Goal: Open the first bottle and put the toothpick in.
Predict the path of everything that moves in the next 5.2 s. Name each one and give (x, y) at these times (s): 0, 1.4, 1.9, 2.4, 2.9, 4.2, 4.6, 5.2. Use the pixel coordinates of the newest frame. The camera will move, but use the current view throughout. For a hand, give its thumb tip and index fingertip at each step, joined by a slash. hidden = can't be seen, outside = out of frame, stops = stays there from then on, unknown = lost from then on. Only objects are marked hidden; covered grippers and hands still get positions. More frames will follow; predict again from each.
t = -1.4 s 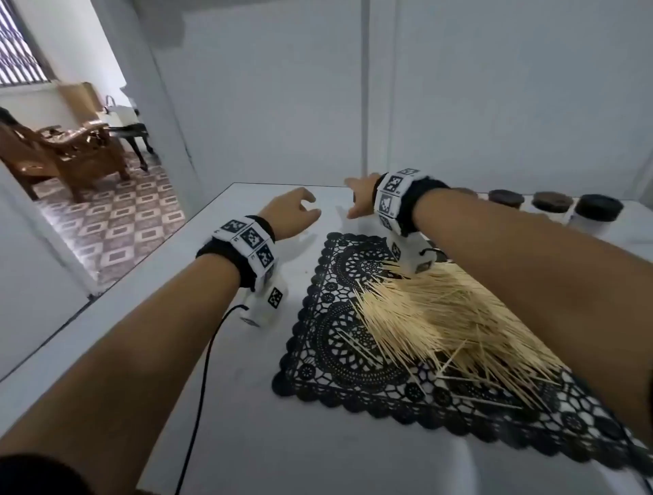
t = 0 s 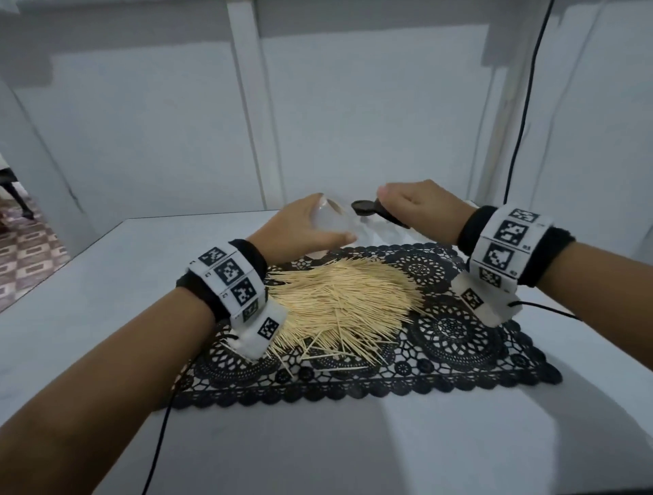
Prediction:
clear plastic bottle: (331, 217) (314, 242) (305, 234) (305, 238) (316, 253) (319, 260) (318, 260) (313, 243)
dark round bottle lid: (389, 214) hidden hidden (430, 265) hidden hidden hidden hidden
bunch of toothpicks: hidden hidden hidden (357, 221) (312, 204) (314, 238) (314, 242) (313, 249)
left hand: (363, 238)/(345, 214) (326, 260)/(321, 225) (321, 248)/(310, 219) (320, 251)/(309, 223) (329, 263)/(320, 245) (332, 269)/(330, 249) (332, 270)/(327, 249) (321, 261)/(318, 221)
right hand: (376, 187)/(397, 216) (342, 285)/(355, 277) (349, 273)/(364, 270) (357, 235)/(361, 240) (311, 218)/(311, 224) (311, 245)/(320, 254) (313, 249)/(310, 249) (351, 253)/(355, 256)

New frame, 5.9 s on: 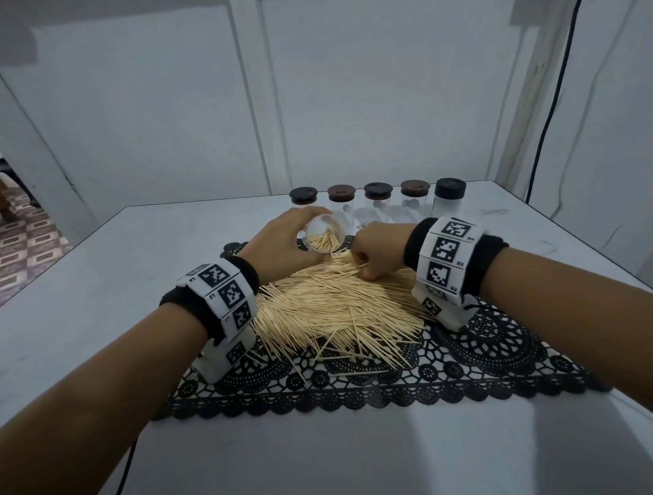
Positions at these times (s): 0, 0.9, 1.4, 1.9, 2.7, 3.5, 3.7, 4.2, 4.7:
bunch of toothpicks: hidden (363, 207) (337, 190) (330, 221) (332, 241) (328, 243) (326, 241) (326, 248) (328, 235)
left hand: (331, 254)/(329, 209) (335, 248)/(319, 212) (341, 257)/(332, 226) (343, 261)/(334, 234) (343, 260)/(334, 231) (344, 258)/(333, 229) (343, 258)/(332, 228) (344, 261)/(337, 227) (343, 247)/(334, 214)
right hand: (356, 270)/(367, 265) (367, 220)/(369, 226) (334, 204)/(328, 203) (326, 228)/(329, 240) (341, 227)/(332, 228) (357, 236)/(333, 226) (344, 243)/(333, 226) (336, 251)/(334, 248) (346, 215)/(340, 179)

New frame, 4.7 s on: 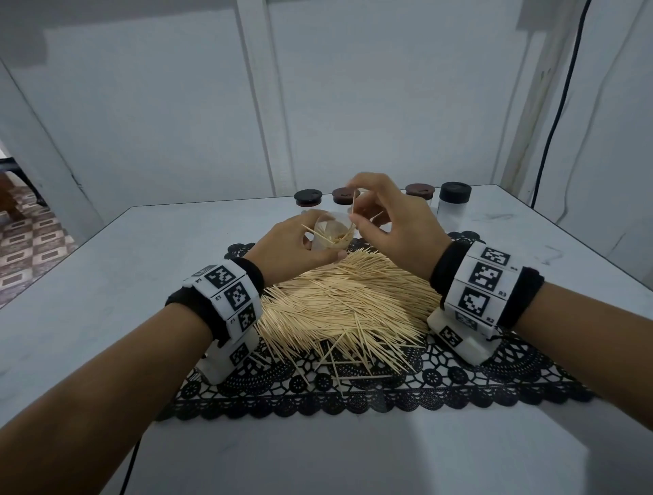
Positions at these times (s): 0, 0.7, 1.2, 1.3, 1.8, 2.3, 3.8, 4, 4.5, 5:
left hand: (348, 250)/(338, 217) (348, 255)/(340, 223) (345, 262)/(342, 232) (346, 263)/(340, 232) (348, 263)/(343, 229) (346, 261)/(344, 220) (346, 264)/(346, 221) (344, 260)/(341, 217) (342, 256)/(335, 214) (340, 255)/(332, 213)
right hand: (351, 217)/(346, 182) (337, 238)/(336, 234) (327, 250)/(322, 236) (326, 259)/(323, 246) (336, 244)/(334, 245) (350, 242)/(342, 252) (365, 245)/(337, 250) (363, 231)/(343, 233) (373, 288)/(379, 272) (368, 276)/(384, 268)

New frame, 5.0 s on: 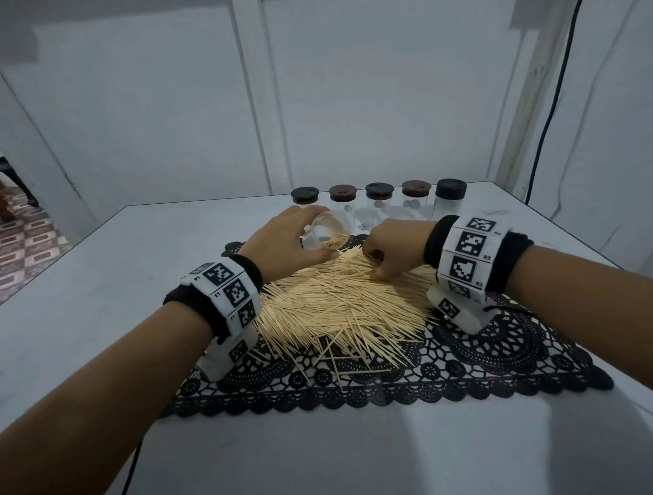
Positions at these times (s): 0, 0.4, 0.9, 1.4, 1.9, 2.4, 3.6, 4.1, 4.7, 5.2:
clear plastic bottle: (326, 232) (320, 227) (322, 233) (330, 240) (328, 247) (330, 245) stops
bunch of toothpicks: hidden (375, 249) (381, 216) (347, 171) (334, 216) (335, 233) (333, 245) (334, 244) hidden hidden
left hand: (338, 251)/(330, 210) (335, 244)/(322, 208) (338, 254)/(324, 219) (343, 259)/(332, 228) (344, 260)/(334, 242) (347, 260)/(340, 237) (346, 262)/(339, 232) (346, 264)/(341, 237) (346, 265)/(339, 240) (346, 264)/(340, 230)
right hand: (366, 273)/(382, 264) (379, 258)/(396, 254) (373, 222)/(377, 226) (337, 181)/(334, 181) (325, 226)/(327, 229) (328, 225)/(328, 218) (348, 240)/(325, 230) (339, 243)/(331, 240) (340, 240)/(324, 237) (342, 228)/(345, 220)

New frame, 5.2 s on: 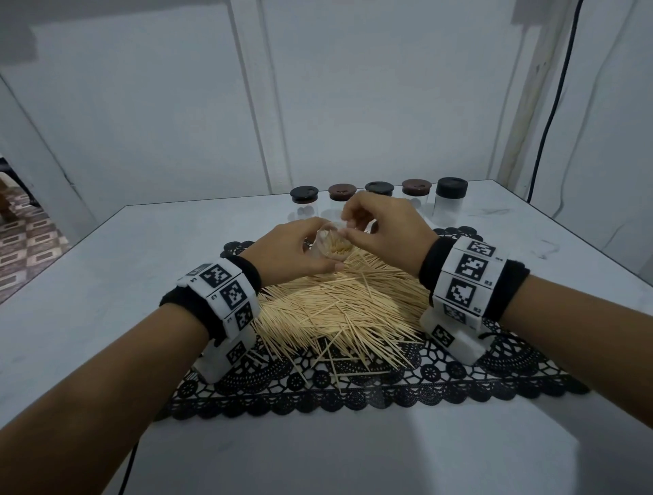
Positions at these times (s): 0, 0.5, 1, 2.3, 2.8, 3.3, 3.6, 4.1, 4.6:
clear plastic bottle: (332, 243) (330, 243) (327, 241) (327, 235) (328, 233) (325, 232) stops
left hand: (345, 264)/(339, 229) (345, 264)/(337, 228) (343, 262)/(340, 231) (344, 257)/(342, 214) (336, 253)/(337, 209) (333, 251)/(330, 208) (333, 252)/(330, 209) (336, 252)/(330, 210) (333, 249)/(323, 208)
right hand: (340, 228)/(343, 219) (336, 233)/(348, 224) (339, 231)/(324, 225) (363, 242)/(321, 240) (363, 241)/(332, 235) (369, 215)/(344, 212) (382, 267)/(388, 260) (375, 281)/(392, 273) (372, 273)/(389, 268)

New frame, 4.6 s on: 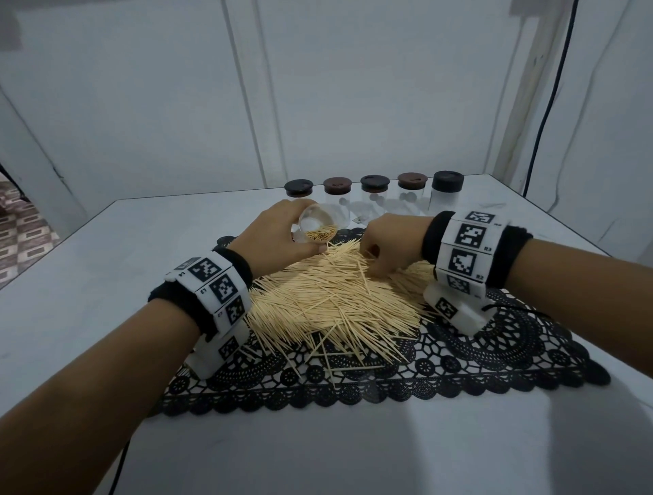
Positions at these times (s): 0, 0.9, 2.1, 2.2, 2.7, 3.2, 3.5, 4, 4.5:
clear plastic bottle: (316, 225) (318, 227) (320, 239) (322, 239) (320, 239) (319, 238) (324, 235) (326, 234) (329, 231)
bunch of toothpicks: hidden (360, 178) (323, 230) (326, 229) (324, 233) hidden hidden hidden hidden
left hand: (327, 243)/(318, 201) (331, 249)/(318, 216) (338, 252)/(328, 230) (341, 255)/(327, 234) (341, 257)/(332, 230) (336, 258)/(332, 227) (340, 258)/(332, 223) (342, 257)/(338, 215) (337, 255)/(339, 212)
right hand: (367, 268)/(384, 262) (356, 197)/(355, 197) (320, 231)/(321, 220) (325, 222)/(328, 216) (323, 229)/(325, 227) (327, 238)/(314, 234) (335, 233)/(336, 225) (335, 217)/(338, 222) (356, 226)/(324, 218)

